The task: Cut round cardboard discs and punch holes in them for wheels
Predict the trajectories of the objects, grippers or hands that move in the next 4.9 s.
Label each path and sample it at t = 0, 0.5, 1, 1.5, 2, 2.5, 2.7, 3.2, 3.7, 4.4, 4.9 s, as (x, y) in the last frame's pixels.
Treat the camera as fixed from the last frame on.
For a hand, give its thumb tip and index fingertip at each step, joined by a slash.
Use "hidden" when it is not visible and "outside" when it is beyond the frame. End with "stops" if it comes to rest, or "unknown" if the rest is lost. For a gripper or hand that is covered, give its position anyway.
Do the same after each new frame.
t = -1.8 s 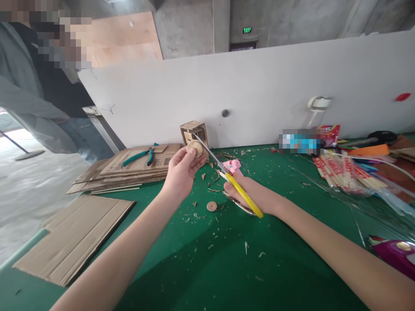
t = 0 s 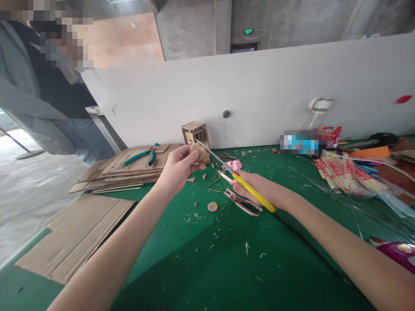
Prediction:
left hand: (203, 152)/(203, 153) (203, 153)/(202, 156) (202, 150)/(202, 154) (203, 151)/(202, 157) (202, 152)/(200, 159) (203, 153)/(201, 159) (202, 153)/(201, 158) (205, 159)/(200, 163) (205, 160)/(202, 165) (201, 150)/(198, 154) (203, 151)/(200, 154)
right hand: (231, 187)/(235, 185) (228, 184)/(241, 189) (230, 182)/(241, 189) (230, 186)/(240, 188) (229, 184)/(242, 189) (228, 183)/(242, 192) (231, 184)/(239, 190) (234, 186)/(243, 189) (231, 185)/(244, 193) (229, 183)/(237, 188) (226, 177)/(228, 185)

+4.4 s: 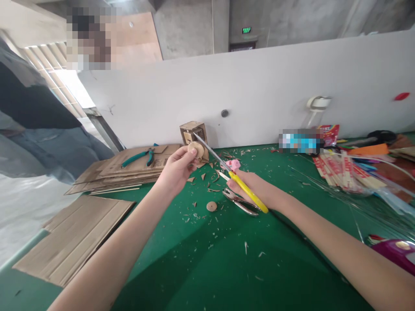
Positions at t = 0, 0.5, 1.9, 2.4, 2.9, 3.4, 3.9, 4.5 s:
scissors with yellow and orange handles: (231, 174) (233, 172) hidden (267, 178) stops
round cardboard disc: (196, 150) (198, 151) (208, 169) (206, 161) (209, 161) (213, 173) (213, 196) (211, 194)
round cardboard disc: (196, 150) (198, 151) (219, 170) (234, 169) (230, 202) (228, 209) (230, 220) (230, 220)
metal hole punch pliers: (241, 202) (241, 202) (241, 202) (241, 202) (241, 202) (244, 204) (247, 207) (246, 210)
left hand: (198, 150)/(195, 154) (200, 150)/(198, 154) (224, 175)/(217, 170) (209, 166)/(214, 157) (214, 160)/(214, 161) (213, 167)/(215, 171) (214, 192)/(214, 192) (214, 194)/(214, 187)
right hand: (227, 183)/(236, 187) (224, 177)/(227, 185) (235, 171)/(231, 157) (236, 167)/(233, 164) (231, 196)/(227, 195) (231, 204)/(226, 199) (232, 212)/(238, 210) (244, 214)/(247, 205)

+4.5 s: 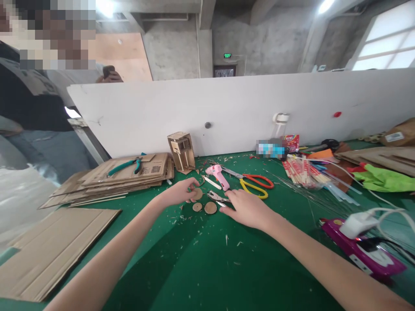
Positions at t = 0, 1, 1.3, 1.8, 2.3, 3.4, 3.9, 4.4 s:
metal hole punch pliers: (222, 201) (227, 192) (224, 195) (221, 199) (221, 199) (219, 204) stops
left hand: (198, 194)/(199, 189) (198, 207)/(205, 206) (198, 201)/(202, 202) (196, 191)/(197, 191) (197, 192)/(198, 192) (197, 197)/(200, 199) (198, 194)/(201, 196) (201, 200)/(203, 198)
right hand: (223, 209)/(227, 202) (216, 202)/(227, 202) (225, 208)/(227, 206) (231, 206)/(227, 204) (232, 205)/(226, 199) (227, 211)/(224, 209) (228, 212)/(223, 211) (229, 211)/(226, 208)

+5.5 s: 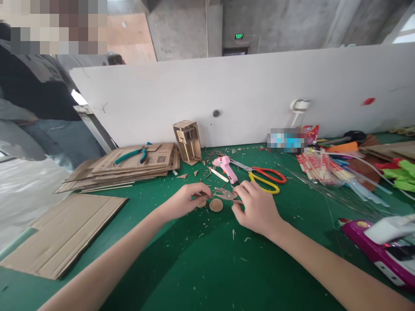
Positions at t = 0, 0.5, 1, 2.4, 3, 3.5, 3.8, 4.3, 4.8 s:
round cardboard disc: (205, 195) (206, 195) (207, 193) (212, 195) (211, 192) (213, 199) (214, 200) (215, 191) (217, 195)
left hand: (205, 198)/(211, 199) (207, 194)/(211, 195) (209, 193)/(213, 193) (207, 194)/(215, 191) (212, 200)/(217, 185) (216, 207)/(223, 199) (216, 208)/(224, 194) (217, 192)/(214, 195) (216, 196)/(215, 202)
right hand: (239, 202)/(236, 197) (240, 203)/(237, 199) (239, 203)/(236, 200) (226, 207)/(233, 204) (228, 197)/(229, 207) (227, 201)/(237, 217) (227, 204)/(235, 215) (228, 197)/(235, 208) (232, 190)/(233, 212)

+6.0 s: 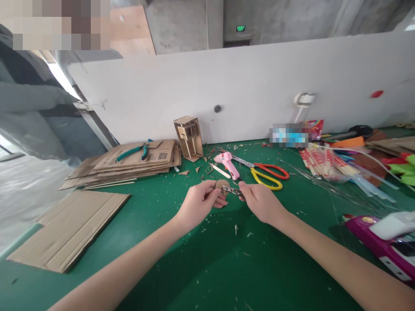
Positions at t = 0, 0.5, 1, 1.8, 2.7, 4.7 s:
round cardboard disc: (222, 187) (219, 186) (206, 178) (209, 185) hidden hidden
metal hole punch pliers: (235, 192) (232, 190) (218, 181) (220, 186) (228, 186) hidden
left hand: (221, 189)/(225, 189) (217, 186)/(223, 189) (205, 178)/(210, 181) (214, 181)/(209, 193) (224, 195)/(220, 203) (238, 147)/(241, 171)
right hand: (239, 182)/(249, 203) (234, 179)/(242, 205) (222, 172)/(224, 189) (222, 177)/(229, 197) (224, 170)/(228, 179) (233, 152)/(221, 167)

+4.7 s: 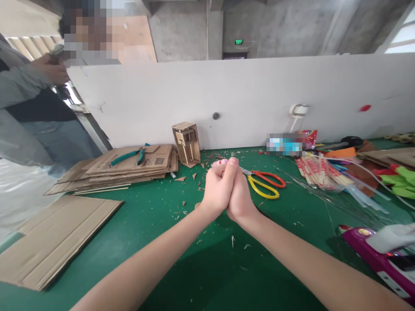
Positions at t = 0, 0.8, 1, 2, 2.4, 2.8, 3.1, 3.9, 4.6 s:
round cardboard disc: hidden (230, 185) (229, 186) (219, 210) (213, 223) (213, 221) (213, 220) (214, 212) (214, 207)
metal hole punch pliers: hidden (251, 170) (251, 172) (232, 195) (224, 205) (226, 203) (227, 200) (240, 176) (223, 203)
left hand: (236, 156)/(239, 180) (226, 196)/(235, 184) (226, 193)/(236, 190) (238, 180)/(239, 165) (222, 150)/(240, 177) (226, 157)/(221, 186) (222, 152)/(230, 177) (241, 189)/(239, 180) (221, 209)/(214, 215)
right hand: (231, 161)/(218, 175) (275, 132)/(260, 151) (275, 137)/(263, 147) unknown

